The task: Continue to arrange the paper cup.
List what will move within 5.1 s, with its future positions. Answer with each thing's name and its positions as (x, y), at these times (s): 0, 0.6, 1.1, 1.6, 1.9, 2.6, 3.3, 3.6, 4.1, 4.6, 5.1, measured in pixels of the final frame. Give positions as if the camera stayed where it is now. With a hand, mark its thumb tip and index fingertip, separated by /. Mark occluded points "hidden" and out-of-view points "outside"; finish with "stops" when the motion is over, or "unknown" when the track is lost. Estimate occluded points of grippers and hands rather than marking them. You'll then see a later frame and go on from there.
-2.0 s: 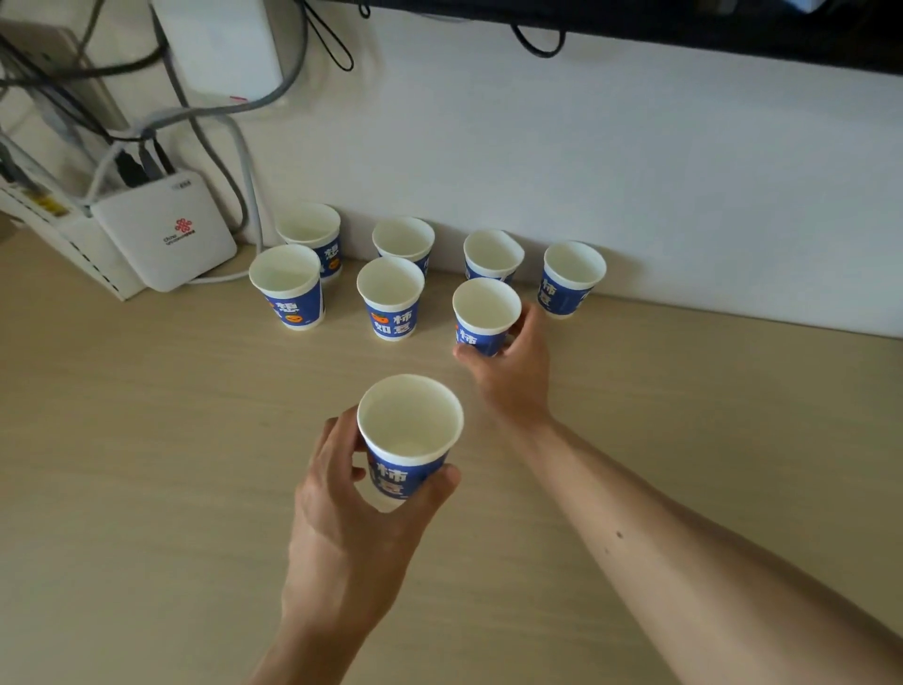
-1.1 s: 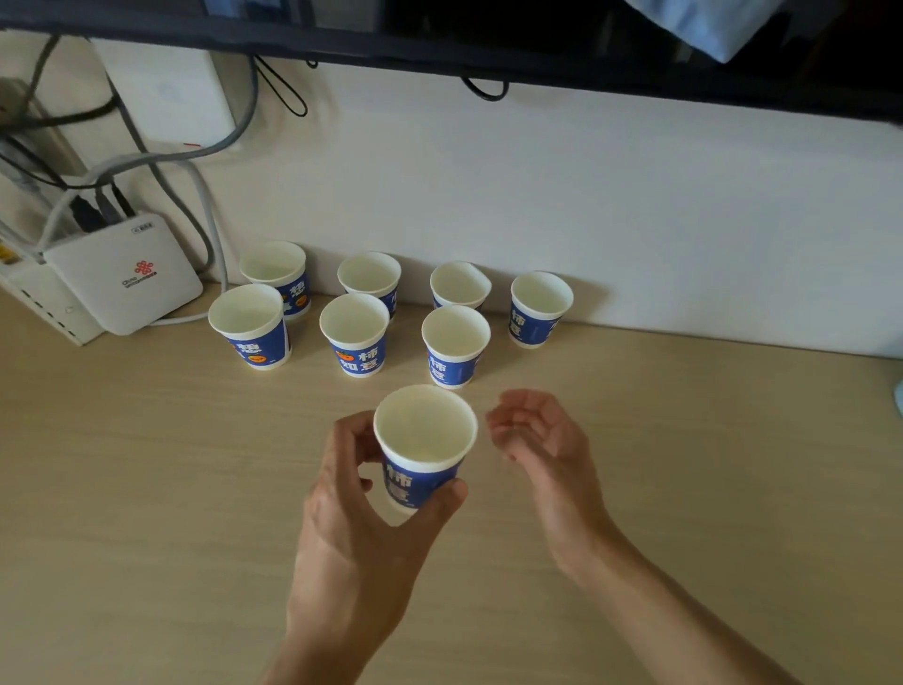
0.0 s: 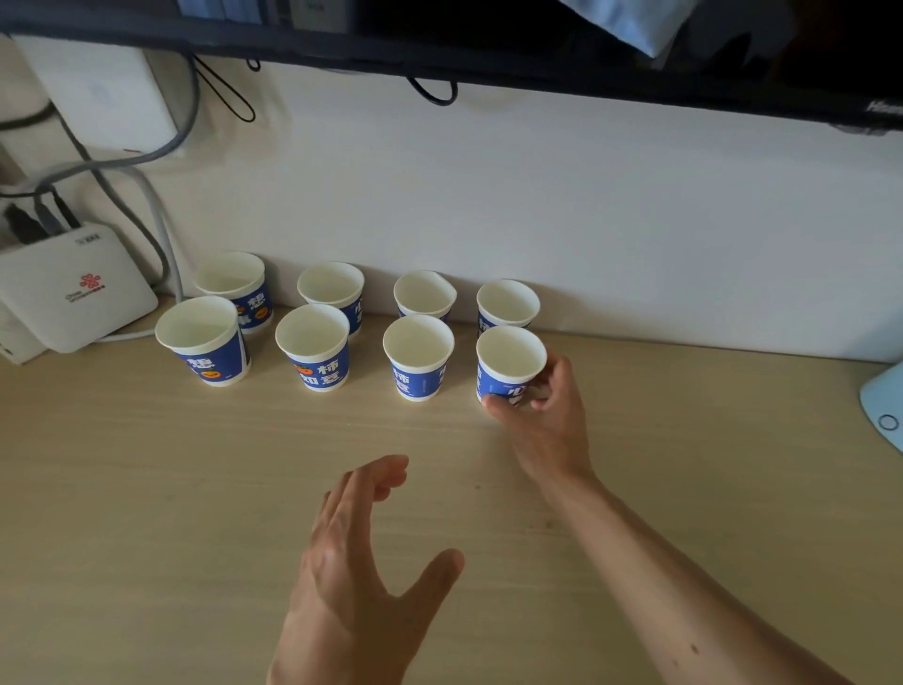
left hand: (460, 574)/(421, 474) (475, 636)/(430, 492) unknown
right hand: (485, 399)/(519, 359) (539, 440)/(591, 384) outside outside outside outside outside unknown

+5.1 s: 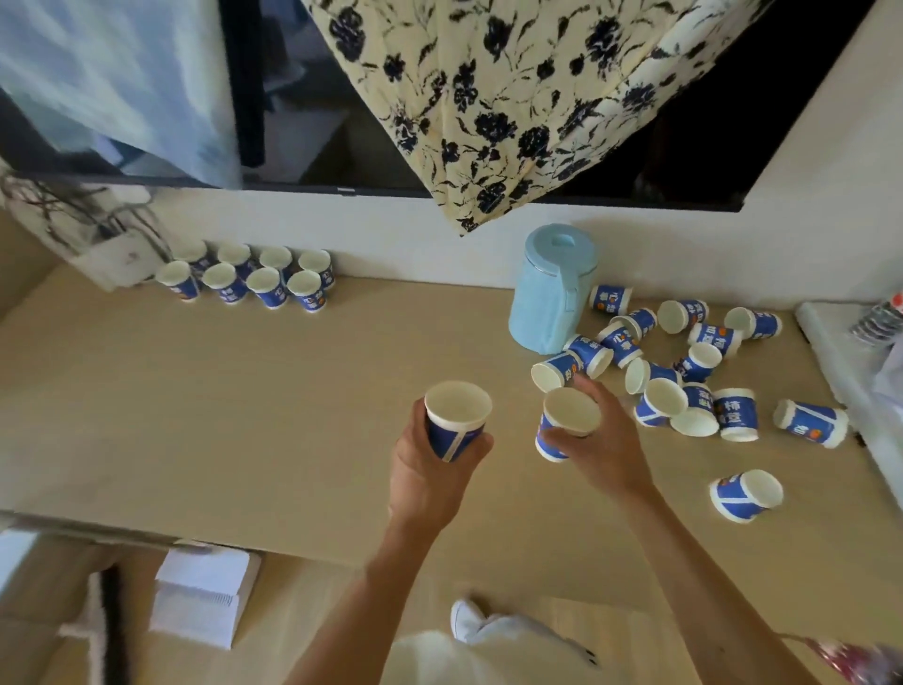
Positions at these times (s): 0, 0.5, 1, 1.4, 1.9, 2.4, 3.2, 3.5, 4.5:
blue and white paper cup: (456, 417) (179, 482) (99, 424) (46, 372) (75, 343) (95, 358) (108, 342) (116, 330) (211, 308)
blue and white paper cup: (567, 422) (344, 438) (254, 406) (181, 351) (144, 318) (163, 308) stops
left hand: (487, 440)/(458, 411) (217, 498)/(177, 471) (131, 433)/(100, 412) (83, 380)/(49, 361) (100, 352)/(79, 334) (115, 375)/(103, 347) (123, 359)/(118, 332) (132, 348)/(119, 322) (165, 345)/(161, 318)
right hand: (544, 433)/(568, 384) (311, 460)/(340, 411) (226, 418)/(254, 385) (156, 365)/(189, 336) (130, 334)/(149, 307) (156, 324)/(173, 299) (167, 322)/(181, 296) (159, 331)/(169, 307) (202, 326)/(209, 303)

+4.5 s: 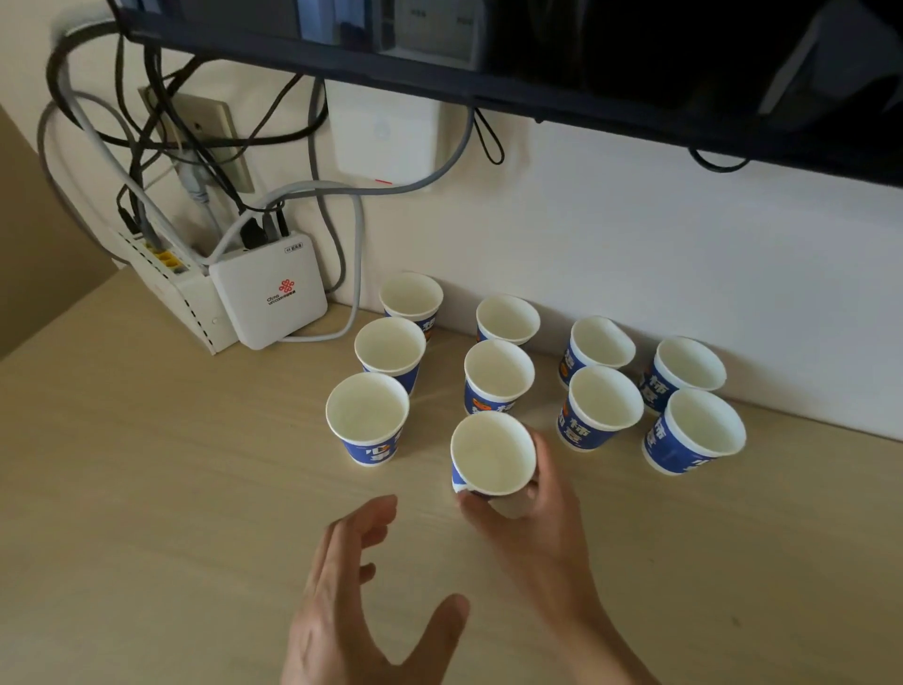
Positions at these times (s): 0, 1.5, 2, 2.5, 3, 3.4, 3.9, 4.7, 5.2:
left hand: (469, 633)/(423, 508) outside unknown
right hand: (461, 497)/(486, 440) outside unknown

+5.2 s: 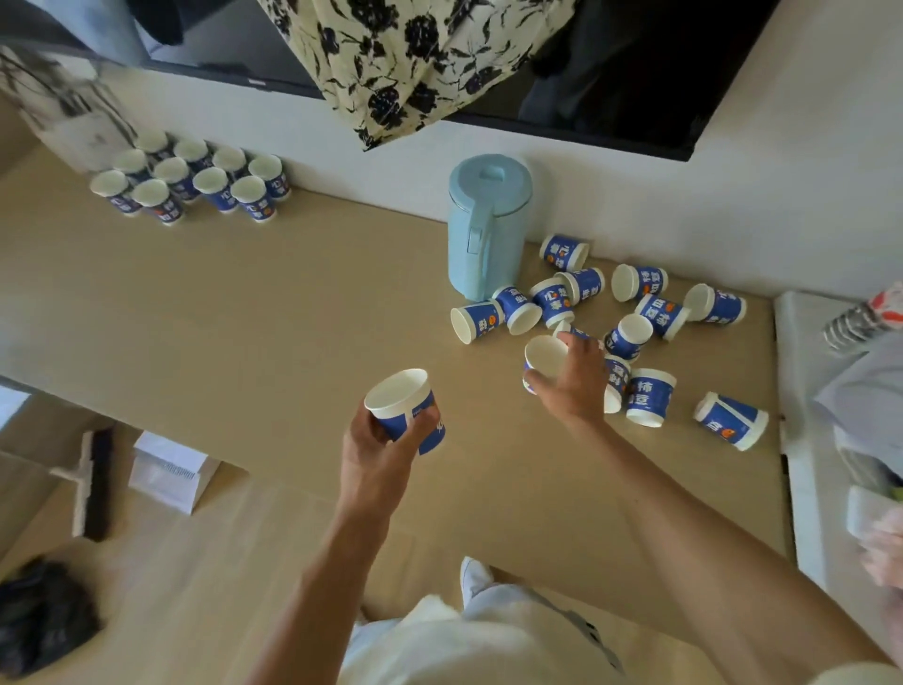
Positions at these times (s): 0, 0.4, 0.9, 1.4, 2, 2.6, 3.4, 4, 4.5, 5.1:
blue and white paper cup: (405, 410) (283, 393) outside outside (47, 220) (89, 248) (122, 234) (177, 235) (218, 225) (237, 221)
blue and white paper cup: (545, 362) (421, 352) (143, 348) (85, 278) (120, 229) (181, 221) (200, 210) stops
left hand: (435, 414)/(415, 389) (292, 405)/(286, 372) (5, 397)/outside outside (55, 229)/(37, 210) (93, 261)/(88, 240) (130, 246)/(124, 223) (181, 251)/(176, 222) (182, 260)/(181, 229) (175, 263)/(176, 239)
right hand: (527, 371)/(559, 340) (396, 363)/(423, 316) (101, 363)/(141, 316) (50, 284)/(101, 264) (93, 238)/(142, 223) (169, 232)/(195, 216) (198, 231)/(219, 209) (165, 244)/(192, 228) (205, 235)/(227, 218) (228, 235)/(247, 216)

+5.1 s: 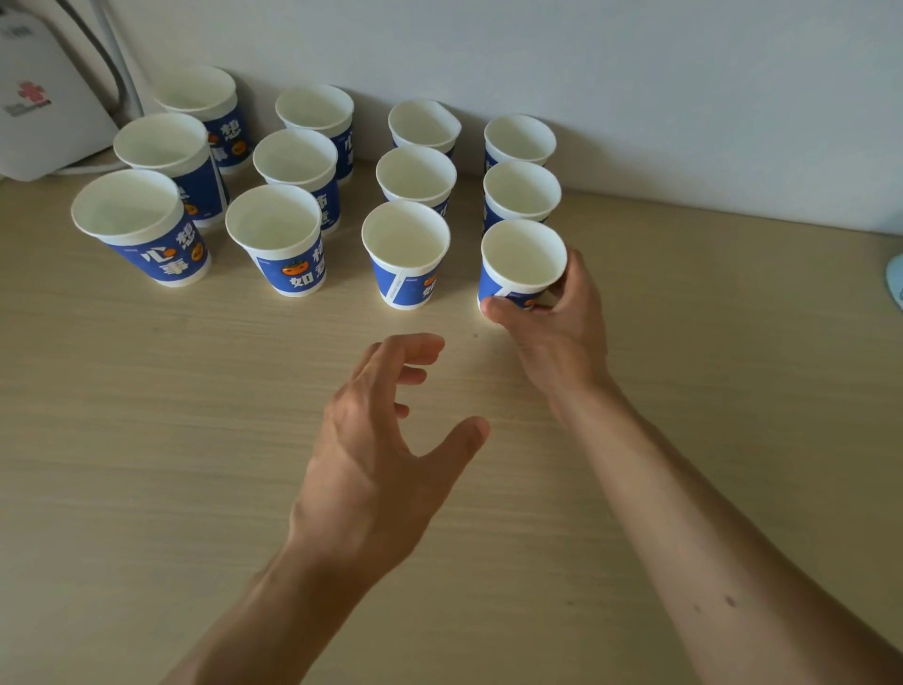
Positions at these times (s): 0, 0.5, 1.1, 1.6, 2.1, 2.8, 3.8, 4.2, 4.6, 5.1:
right hand: (484, 303)/(522, 250) (524, 355)/(599, 297) unknown

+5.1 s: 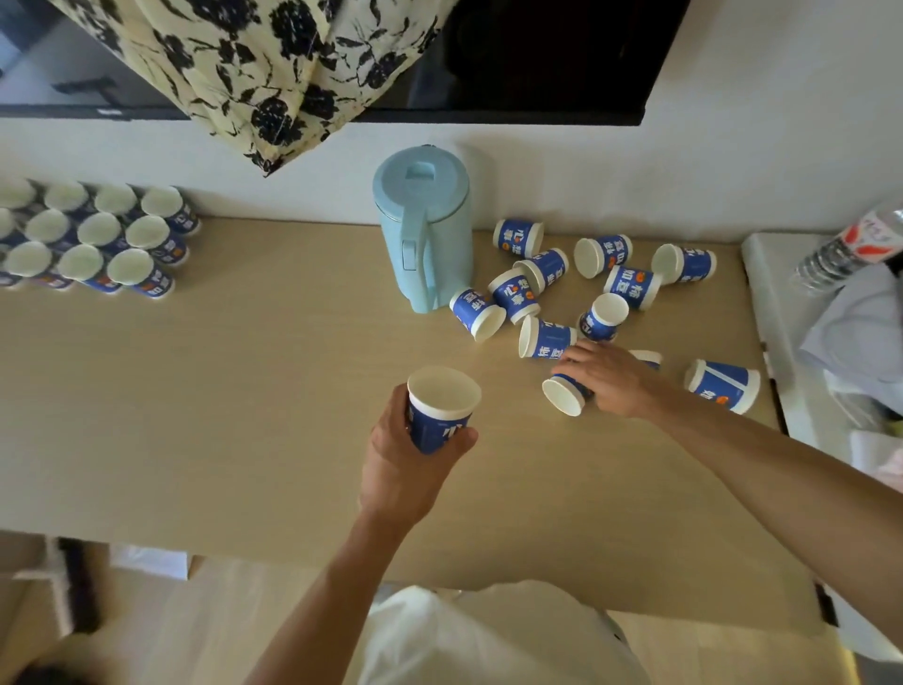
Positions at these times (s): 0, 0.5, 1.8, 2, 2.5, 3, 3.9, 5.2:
blue and white paper cup: (440, 407) (357, 431) outside outside outside outside outside (31, 300)
blue and white paper cup: (569, 388) (477, 375) outside outside outside outside outside outside
left hand: (471, 435)/(439, 399) (391, 458)/(354, 422) outside outside outside outside outside outside
right hand: (592, 394)/(554, 371) (468, 408)/(476, 363) outside outside outside outside outside (8, 320)/(29, 297)

